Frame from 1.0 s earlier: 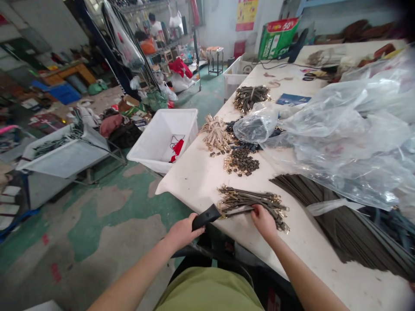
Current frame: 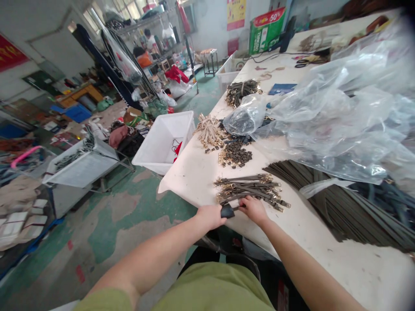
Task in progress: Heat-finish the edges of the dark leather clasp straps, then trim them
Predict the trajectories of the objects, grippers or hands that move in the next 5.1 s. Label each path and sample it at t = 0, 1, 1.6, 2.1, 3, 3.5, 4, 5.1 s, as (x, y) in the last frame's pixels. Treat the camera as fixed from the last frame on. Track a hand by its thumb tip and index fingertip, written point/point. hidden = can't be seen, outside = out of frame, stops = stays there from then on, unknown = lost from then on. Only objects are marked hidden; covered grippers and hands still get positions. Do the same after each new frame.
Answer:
black handheld heat tool: (226, 212) (238, 222) (238, 220) (213, 226) (217, 214) (217, 206) (219, 209) (237, 206)
dark leather strap with gold clasps: (250, 206) (255, 210) (257, 207) (260, 213) stops
left hand: (229, 220)/(223, 213) (237, 232)/(229, 223) (237, 230)/(228, 221) (211, 235)/(205, 230) (218, 223)/(210, 216) (217, 214)/(210, 209) (220, 217)/(213, 211) (235, 214)/(228, 207)
right hand: (241, 208)/(243, 206) (248, 218)/(248, 217) (249, 217)/(249, 217) (238, 210)/(235, 204) (232, 206)/(233, 206) (232, 202)/(232, 202) (234, 204)/(233, 205) (241, 204)/(240, 204)

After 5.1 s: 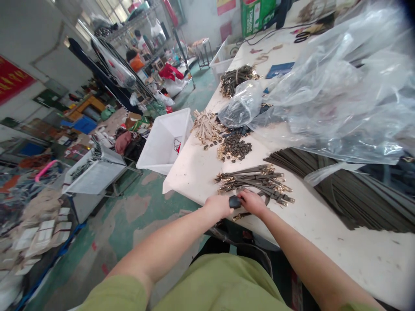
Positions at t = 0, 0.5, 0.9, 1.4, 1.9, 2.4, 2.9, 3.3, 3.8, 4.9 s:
black handheld heat tool: (234, 202) (221, 202) (213, 214) (215, 218) (212, 222) (214, 221) (211, 217) (219, 213) (222, 212) (210, 211)
dark leather strap with gold clasps: (259, 194) (260, 195) (256, 198) (254, 198) (254, 205) (255, 205) (253, 202) (254, 202) (256, 201) (266, 209)
left hand: (232, 210)/(226, 203) (222, 211)/(215, 205) (211, 224)/(206, 218) (212, 227)/(207, 222) (209, 232)/(204, 227) (212, 232)/(206, 226) (211, 225)/(204, 221) (220, 222)/(213, 215) (221, 221)/(215, 215) (208, 220)/(204, 213)
right hand: (240, 199)/(239, 199) (239, 200)/(239, 200) (238, 203)/(238, 202) (233, 206)/(234, 206) (228, 210)/(231, 209) (223, 206)/(231, 206) (234, 208)/(233, 208) (234, 207)/(233, 207) (234, 206)/(233, 207) (241, 203)/(240, 200)

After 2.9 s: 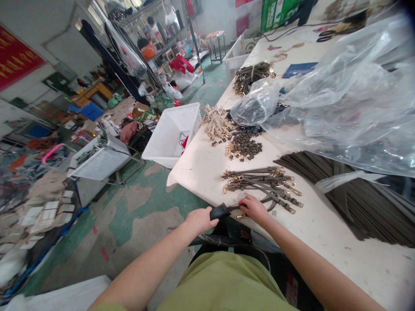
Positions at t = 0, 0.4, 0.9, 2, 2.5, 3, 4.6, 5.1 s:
black handheld heat tool: (219, 213) (227, 210) (230, 209) (218, 207) (242, 200) (242, 202) hidden (225, 205)
dark leather strap with gold clasps: (261, 202) (262, 202) (265, 202) (275, 211) (281, 209) (285, 207) (283, 207) (272, 210)
left hand: (218, 221)/(210, 216) (227, 219)/(220, 211) (229, 218)/(222, 211) (215, 216)/(211, 209) (240, 209)/(234, 202) (243, 209)/(234, 202) unknown
right hand: (240, 207)/(239, 206) (241, 205)/(240, 206) (241, 205)/(240, 205) (248, 202)/(247, 199) (255, 201)/(252, 200) (256, 200)/(254, 198) (255, 200)/(254, 199) (256, 204)/(256, 203)

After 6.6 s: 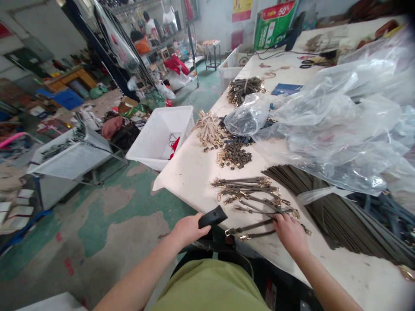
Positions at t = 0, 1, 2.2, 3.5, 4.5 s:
black handheld heat tool: (211, 218) (211, 223) (216, 225) (220, 221) hidden
left hand: (209, 228)/(205, 222) (207, 235)/(204, 227) (214, 236)/(208, 227) (220, 231)/(212, 222) unknown
right hand: (276, 220)/(277, 219) (238, 213)/(238, 210) (229, 214)/(228, 209) (243, 215)/(243, 213) (259, 212)/(254, 212)

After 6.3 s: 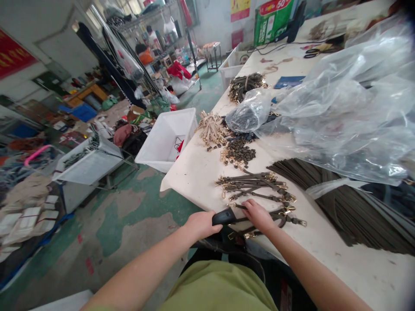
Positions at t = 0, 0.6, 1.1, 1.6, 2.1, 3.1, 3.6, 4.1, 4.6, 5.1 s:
black handheld heat tool: (223, 218) (248, 211) (234, 208) (231, 219) (246, 219) (219, 220) (215, 217) (211, 213) (213, 213) (225, 220)
dark leather strap with gold clasps: (272, 216) (274, 218) (270, 217) (267, 223) (275, 226) (272, 224) (315, 236) (317, 237) stops
dark leather strap with gold clasps: hidden hidden hidden hidden hidden hidden hidden (251, 190) (254, 219) (271, 221)
left hand: (221, 228)/(214, 220) (243, 219)/(236, 210) (235, 216)/(228, 210) (231, 229)/(223, 221) (241, 229)/(232, 219) (217, 232)/(214, 223) (213, 227)/(209, 218) (208, 223)/(205, 217) (211, 222)/(208, 216) (223, 230)/(217, 221)
right hand: (245, 209)/(244, 207) (257, 207)/(257, 210) (255, 210)/(256, 210) (256, 222)/(254, 221) (258, 221)/(257, 222) (271, 229)/(271, 226) (296, 231)/(295, 217) (251, 189)/(247, 189) (247, 215)/(248, 215) (271, 220)/(269, 220)

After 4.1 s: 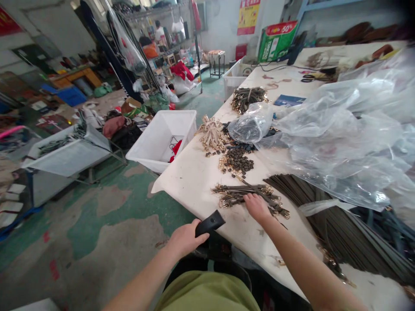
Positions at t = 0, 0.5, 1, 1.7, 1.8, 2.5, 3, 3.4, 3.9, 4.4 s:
black handheld heat tool: (209, 224) (212, 224) (224, 233) (224, 242) (228, 239) (249, 232) (232, 232) (245, 241) (241, 241) (233, 235)
dark leather strap with gold clasps: (250, 201) (252, 232) (268, 235) (266, 240) (271, 241) (280, 245) (270, 241) (276, 251) (276, 250) (265, 241)
left hand: (207, 235)/(202, 227) (209, 234)/(205, 226) (222, 244)/(215, 232) (223, 256)/(214, 244) (225, 255)/(216, 242) (245, 243)/(236, 231) (233, 244)/(224, 232) (241, 254)/(232, 241) (243, 250)/(233, 239) (232, 246)/(223, 236)
right hand: (250, 201)/(246, 200) (246, 228)/(246, 227) (268, 235)/(265, 234) (236, 229)/(234, 227) (244, 229)/(242, 226) (257, 235)/(253, 232) (255, 236)/(254, 235) (254, 245)/(252, 243) (258, 244)/(254, 242) (273, 248)/(274, 246)

